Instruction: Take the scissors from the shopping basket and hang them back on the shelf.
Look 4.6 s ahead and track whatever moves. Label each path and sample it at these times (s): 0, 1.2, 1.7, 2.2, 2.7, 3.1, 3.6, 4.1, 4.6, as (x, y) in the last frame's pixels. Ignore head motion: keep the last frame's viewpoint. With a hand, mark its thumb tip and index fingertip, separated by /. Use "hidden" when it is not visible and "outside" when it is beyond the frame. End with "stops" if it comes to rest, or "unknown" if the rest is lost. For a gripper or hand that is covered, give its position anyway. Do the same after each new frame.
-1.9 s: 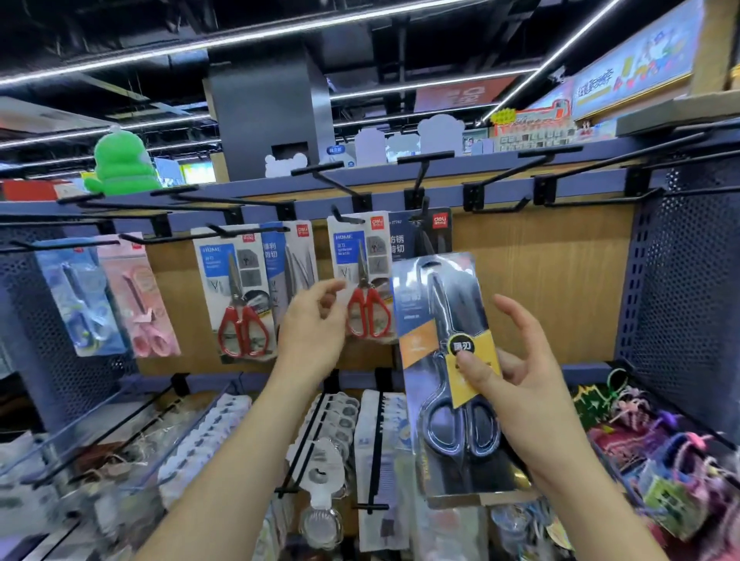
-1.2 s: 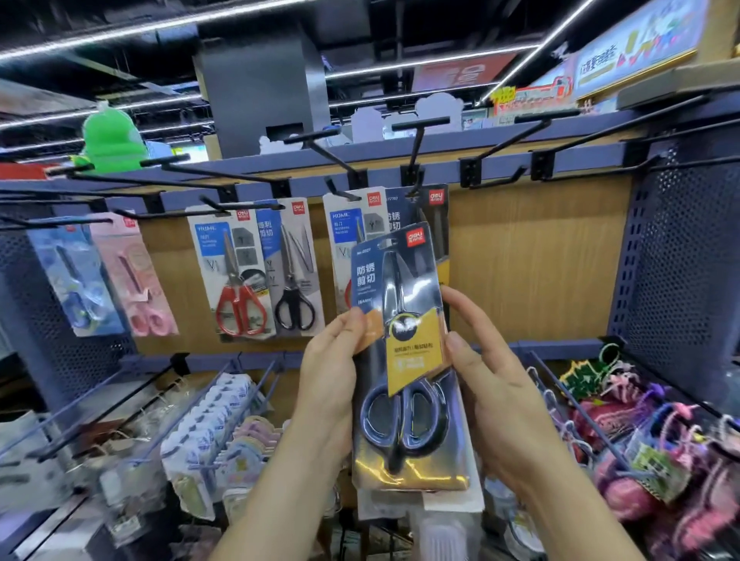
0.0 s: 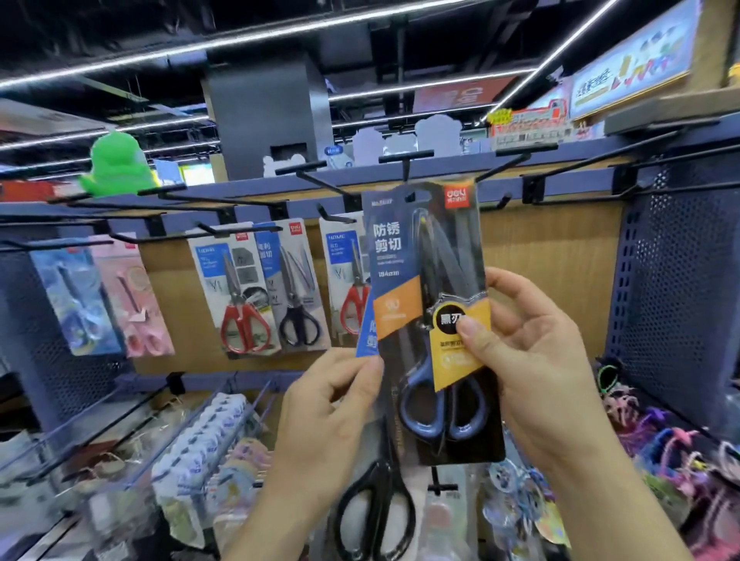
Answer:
blue-handled scissors in dark pack: (434, 324) (414, 287) stops
black-handled scissors in white and blue pack: (372, 445) (328, 399) (355, 386) (382, 363) (204, 338) (198, 315) (223, 324) (258, 295) (257, 286)
left hand: (385, 354)/(394, 382) (308, 346)/(316, 332) (330, 340)/(296, 293) (372, 269)/(373, 271) (149, 240)/(145, 242) (184, 203)/(179, 200) (228, 219)/(227, 209) (255, 270)/(251, 248) (255, 361)/(270, 354)
right hand: (459, 330)/(462, 276) (429, 333)/(455, 292) (390, 417)/(365, 421) (421, 404)/(447, 458) (287, 425)/(294, 410) (280, 387)/(269, 405) (290, 384)/(274, 392) (304, 339)/(299, 337) (343, 382)/(326, 371)

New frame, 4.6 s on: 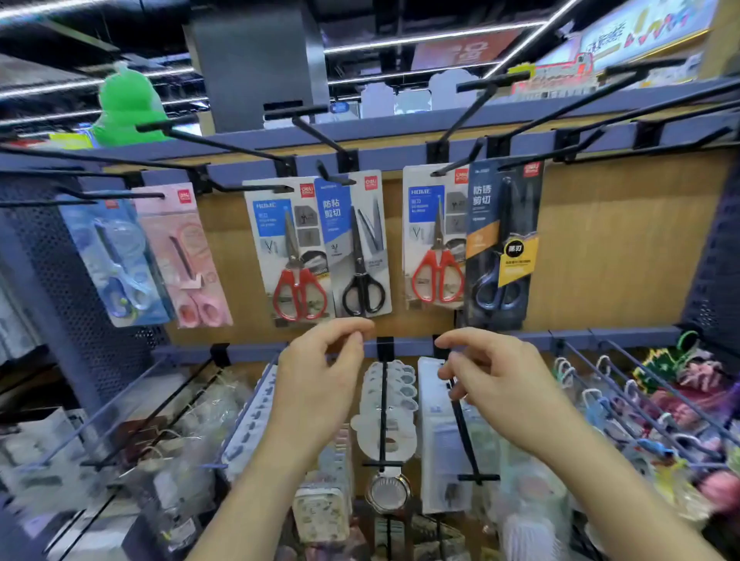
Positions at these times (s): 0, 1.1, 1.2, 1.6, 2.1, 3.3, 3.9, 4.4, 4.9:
left hand: (354, 331)/(376, 323) outside outside outside outside outside outside outside outside
right hand: (454, 352)/(432, 341) outside outside outside outside outside outside outside outside

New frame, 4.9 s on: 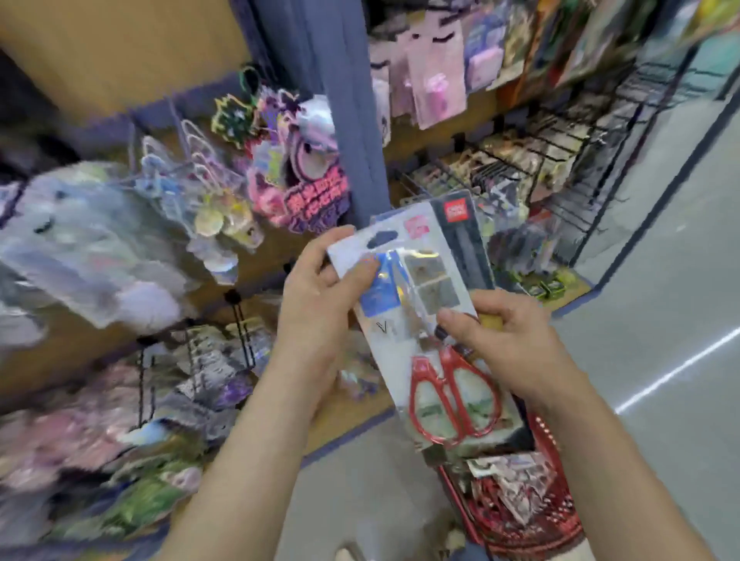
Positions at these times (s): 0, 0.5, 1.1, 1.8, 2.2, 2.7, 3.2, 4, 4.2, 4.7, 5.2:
blue-handled scissors in dark pack: (472, 260) outside outside outside outside outside outside outside outside outside outside
red-handled scissors in white pack: (425, 330) outside outside outside outside outside outside stops
left hand: (381, 260)/(368, 240) outside outside outside outside outside outside outside outside outside outside
right hand: (437, 315)/(435, 329) outside outside outside outside outside outside outside outside outside outside

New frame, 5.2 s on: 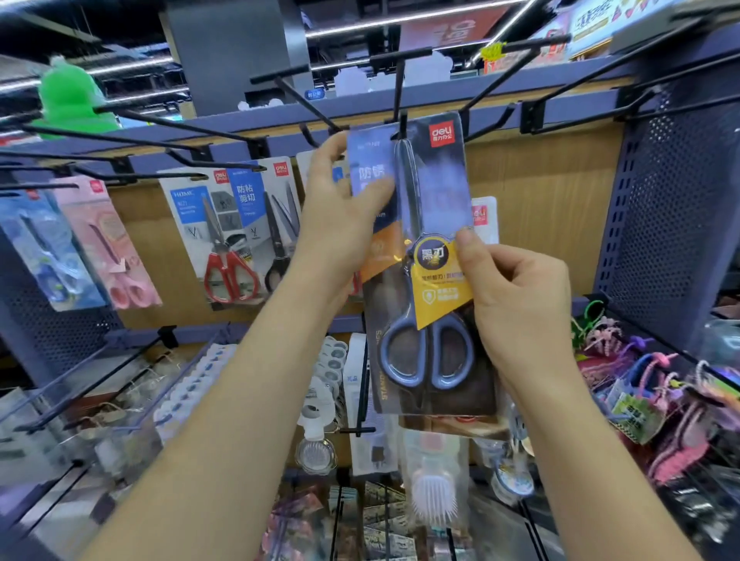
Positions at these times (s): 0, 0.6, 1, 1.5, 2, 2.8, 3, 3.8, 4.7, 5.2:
blue-handled scissors in dark pack: (422, 266) (403, 234) (396, 232) (407, 227) stops
red-handled scissors in white pack: (486, 226) (530, 282) (471, 303) (333, 348) (302, 357) hidden hidden hidden (102, 252) (67, 240)
left hand: (388, 181)/(362, 138) (385, 262)/(386, 211) (375, 261)/(387, 237) (302, 271)/(309, 261) (273, 281)/(284, 273) unknown
right hand: (462, 225)/(485, 299) (542, 265)/(567, 220) (484, 281)/(486, 260) (353, 313)/(337, 318) (339, 331)/(333, 335) unknown

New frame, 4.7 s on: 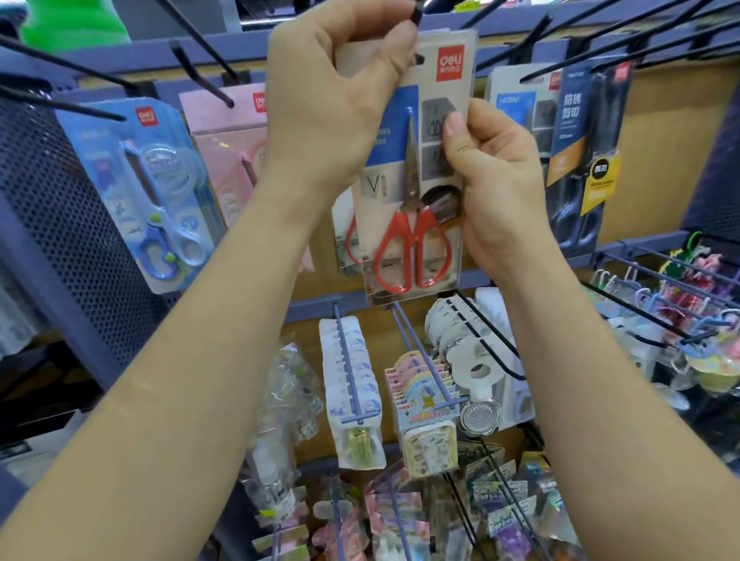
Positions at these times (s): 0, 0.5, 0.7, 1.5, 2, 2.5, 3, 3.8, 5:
red-handled scissors in white pack: (410, 171) (412, 148) (404, 167) (367, 176) (373, 202) stops
left hand: (403, 34)/(400, 17) outside/(413, 4) (409, 10)/(414, 50) (347, 191)/(345, 128) (435, 291)/(459, 286) outside outside outside outside
right hand: (444, 123)/(418, 120) (451, 105)/(429, 107) (436, 114)/(412, 120) (380, 184)/(388, 179) (472, 270)/(462, 261) outside outside outside outside

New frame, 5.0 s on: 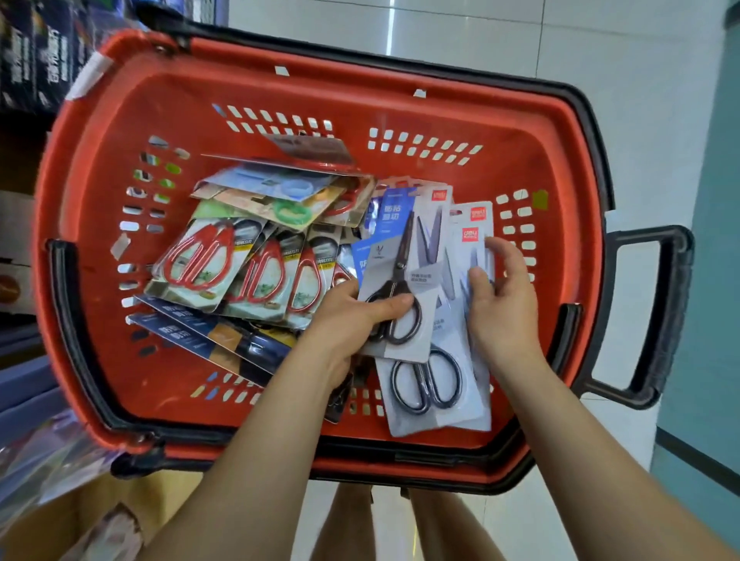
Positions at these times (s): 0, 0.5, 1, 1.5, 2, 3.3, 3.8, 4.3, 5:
black-handled scissors in white and blue pack: (401, 268) (346, 217) outside hidden hidden hidden hidden hidden hidden
bunch of black-handled scissors packs: (445, 335) (420, 322) (377, 337) hidden hidden hidden hidden hidden hidden
left hand: (409, 305)/(397, 289) (351, 283)/(360, 263) (47, 220)/(71, 159) unknown
right hand: (474, 269)/(482, 237) (407, 243)/(430, 208) (441, 208)/(366, 78) unknown

